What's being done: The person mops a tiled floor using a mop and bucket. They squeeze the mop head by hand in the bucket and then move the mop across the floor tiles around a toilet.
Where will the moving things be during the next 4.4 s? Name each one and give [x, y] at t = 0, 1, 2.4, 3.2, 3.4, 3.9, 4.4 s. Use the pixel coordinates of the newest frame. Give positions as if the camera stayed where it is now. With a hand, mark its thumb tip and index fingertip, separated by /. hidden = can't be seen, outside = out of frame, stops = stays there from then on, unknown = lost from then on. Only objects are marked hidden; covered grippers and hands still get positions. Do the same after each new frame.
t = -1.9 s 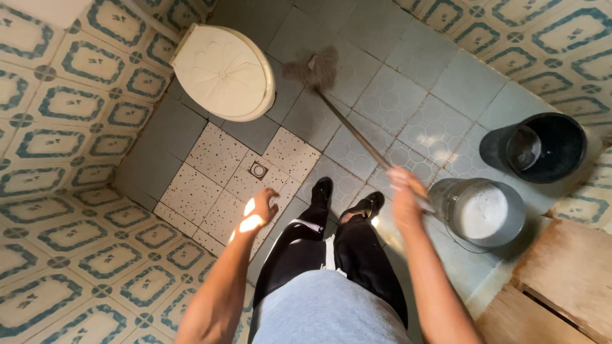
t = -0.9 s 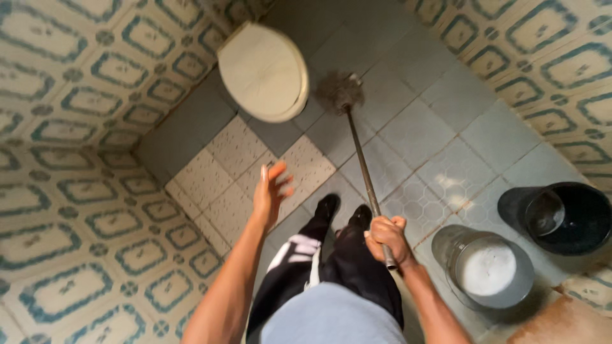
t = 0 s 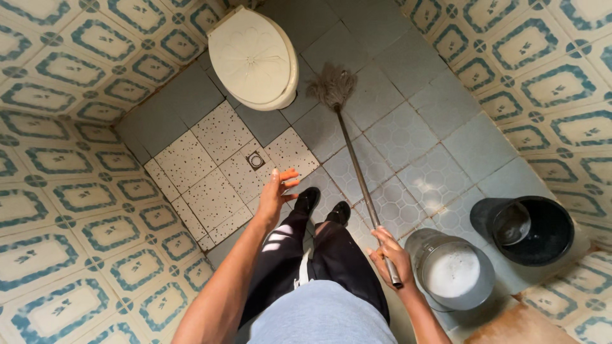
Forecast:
string mop with metal handle: [355, 162] [351, 147] [329, 100] [331, 153] [321, 110] [347, 146] [344, 201]
left hand: [274, 172]/[296, 175] [270, 155]/[294, 161] [250, 121]/[269, 133] [249, 132]/[267, 143] [251, 123]/[269, 135] [257, 129]/[276, 144] [255, 137]/[275, 151]
right hand: [370, 248]/[376, 248] [374, 232]/[380, 214] [356, 174]/[359, 158] [368, 250]/[368, 229] [351, 182]/[355, 169] [382, 251]/[383, 222] [378, 289]/[383, 272]

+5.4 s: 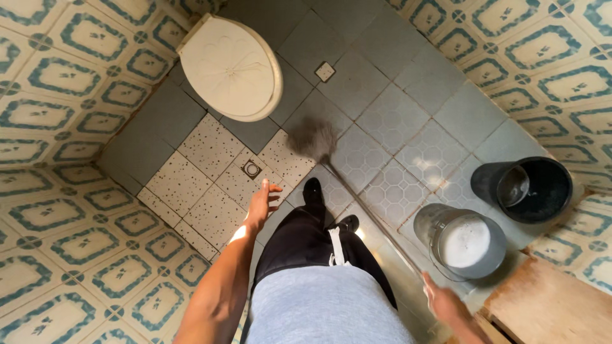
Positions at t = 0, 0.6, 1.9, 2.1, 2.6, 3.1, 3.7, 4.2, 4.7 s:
string mop with metal handle: [367, 210] [319, 136] [353, 117] [385, 120] [409, 131] [358, 166] [393, 123] [411, 3] [369, 79]
left hand: [264, 179]/[280, 187] [253, 166]/[271, 171] [272, 147]/[286, 150] [276, 146]/[291, 152] [270, 161]/[283, 167] [275, 165]/[293, 173] [319, 137]/[330, 139] [320, 191]/[327, 185] [322, 175]/[333, 171]
right hand: [422, 285]/[418, 264] [353, 190]/[356, 180] [384, 150]/[389, 159] [428, 159]/[432, 164] [445, 188]/[447, 210] [405, 210]/[394, 209] [406, 174]/[424, 169] outside/[456, 6] [404, 119]/[406, 116]

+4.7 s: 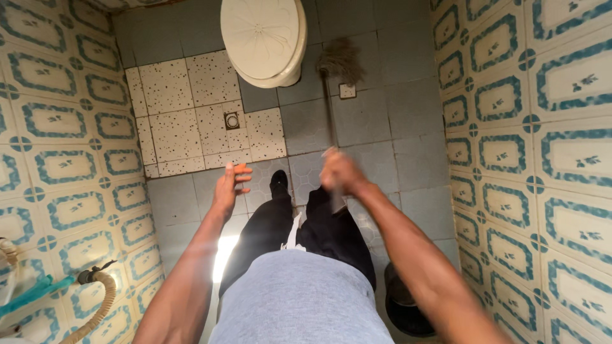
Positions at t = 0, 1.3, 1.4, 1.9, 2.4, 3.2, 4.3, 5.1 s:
string mop with metal handle: [330, 119] [315, 144] [301, 149] [399, 141] [403, 181] [367, 151] [314, 167] [379, 170]
left hand: [227, 163]/[248, 168] [271, 149]/[291, 160] [268, 152]/[288, 162] [298, 145]/[315, 158] [295, 138]/[310, 151] [289, 147]/[306, 158] [264, 167]/[283, 177] [232, 162]/[252, 172]
right hand: [332, 171]/[336, 170] [341, 182]/[342, 184] [312, 185]/[322, 188] [395, 189]/[400, 199] [454, 236]/[451, 239] [374, 190]/[391, 201] [351, 192]/[348, 194] [450, 206]/[453, 215]

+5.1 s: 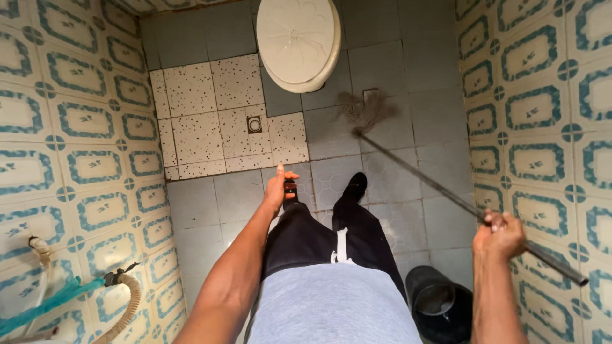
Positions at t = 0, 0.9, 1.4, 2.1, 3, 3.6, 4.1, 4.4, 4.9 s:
string mop with metal handle: [426, 180] [249, 144] [243, 153] [295, 185] [482, 176] [395, 157] [459, 131] [508, 150] [426, 174]
left hand: [279, 167]/[295, 177] [183, 191]/[208, 190] [187, 204]/[211, 204] [270, 164]/[288, 175] [349, 126]/[354, 129] [352, 132]/[357, 136] [359, 130]/[361, 133] [366, 131]/[367, 135] [365, 132]/[367, 136]
right hand: [502, 217]/[506, 227] [274, 193]/[276, 190] [258, 189]/[268, 196] [306, 236]/[312, 231] [526, 225]/[524, 229] [423, 185]/[427, 194] [463, 177]/[479, 182] [534, 190]/[535, 193] [468, 217]/[470, 218]

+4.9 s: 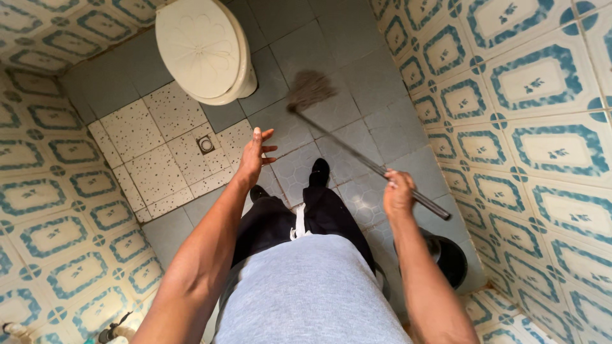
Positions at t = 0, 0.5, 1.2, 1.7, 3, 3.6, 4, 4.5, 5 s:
string mop with metal handle: [344, 146] [269, 166] [354, 75] [386, 164] [271, 269] [360, 272] [239, 295] [248, 267] [321, 150]
left hand: [255, 130]/[270, 131] [221, 156]/[238, 153] [223, 160]/[240, 157] [233, 172]/[251, 168] [176, 296]/[198, 283] [231, 264]/[247, 256] [267, 279]/[266, 263] [285, 247]/[284, 242] [363, 166]/[349, 173]
right hand: [392, 175]/[394, 175] [295, 206]/[299, 201] [367, 114]/[378, 120] [443, 199]/[442, 210] [296, 299]/[298, 306] [420, 288]/[419, 296] [270, 309]/[270, 305] [266, 304]/[288, 305] [319, 220]/[340, 225]

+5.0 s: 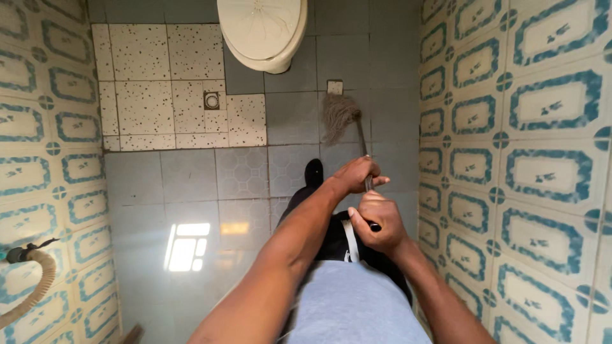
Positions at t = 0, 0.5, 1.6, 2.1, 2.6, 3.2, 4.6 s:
string mop with metal handle: [363, 148] [288, 148] [245, 206] [198, 234] [165, 219] [215, 170] [146, 185]
left hand: [385, 180]/[367, 182] [328, 163]/[322, 169] [299, 187]/[297, 190] [251, 225]/[257, 229] [209, 228]/[207, 228] [260, 185]/[260, 188] [167, 186]/[167, 191]
right hand: [350, 211]/[369, 224] [338, 195]/[357, 203] [314, 208]/[330, 202] [261, 275]/[249, 270] [335, 153]/[331, 141] [356, 145]/[358, 138] [373, 148]/[377, 143]

